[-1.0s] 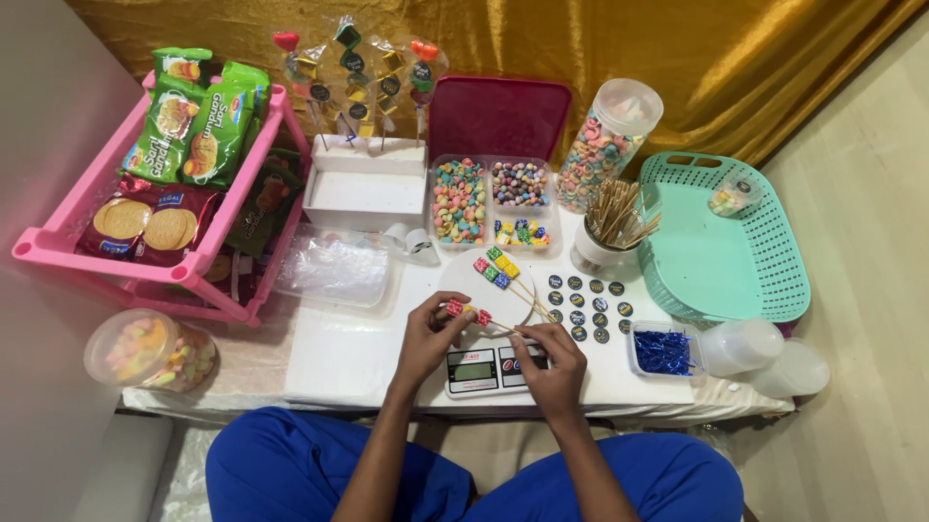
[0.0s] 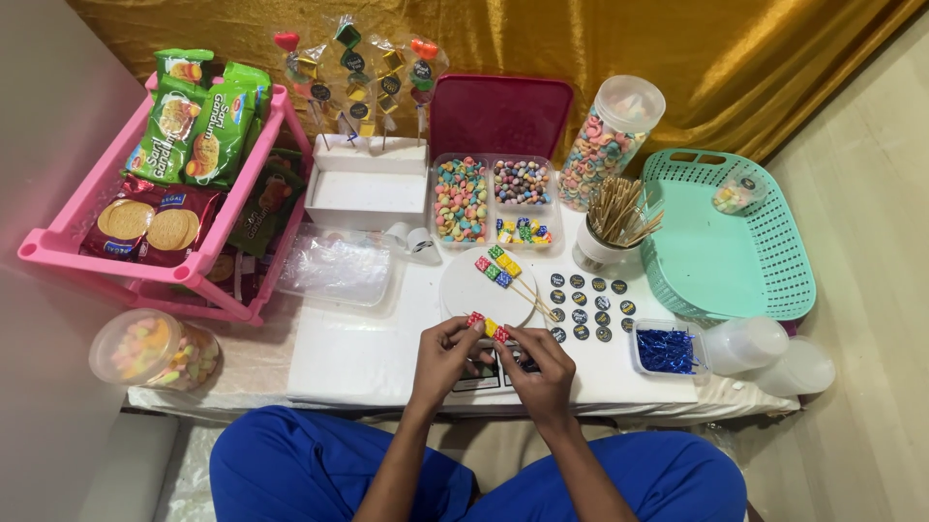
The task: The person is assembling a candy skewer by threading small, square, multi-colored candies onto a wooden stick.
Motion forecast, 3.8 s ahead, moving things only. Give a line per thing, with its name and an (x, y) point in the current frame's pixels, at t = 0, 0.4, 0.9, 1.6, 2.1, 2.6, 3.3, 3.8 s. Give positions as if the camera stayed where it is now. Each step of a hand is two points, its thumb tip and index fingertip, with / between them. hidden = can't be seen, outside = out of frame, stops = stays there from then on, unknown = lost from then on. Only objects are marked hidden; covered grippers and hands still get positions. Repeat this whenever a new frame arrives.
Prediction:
skewer with red and yellow square candies: (495, 331) (495, 331) (490, 308) (495, 295) (493, 291) stops
left hand: (481, 325)/(485, 325) (485, 325)/(488, 323) (477, 300)/(477, 302) (473, 299)/(465, 292) (496, 304)/(487, 293) (497, 301)/(489, 287) (495, 296)/(486, 284) (495, 298)/(484, 280)
right hand: (496, 343)/(503, 326) (495, 343)/(503, 326) (515, 330)/(517, 316) (517, 318)/(515, 314) (519, 323)/(519, 317) (524, 326)/(523, 322) (524, 328)/(524, 322) (527, 328)/(530, 318)

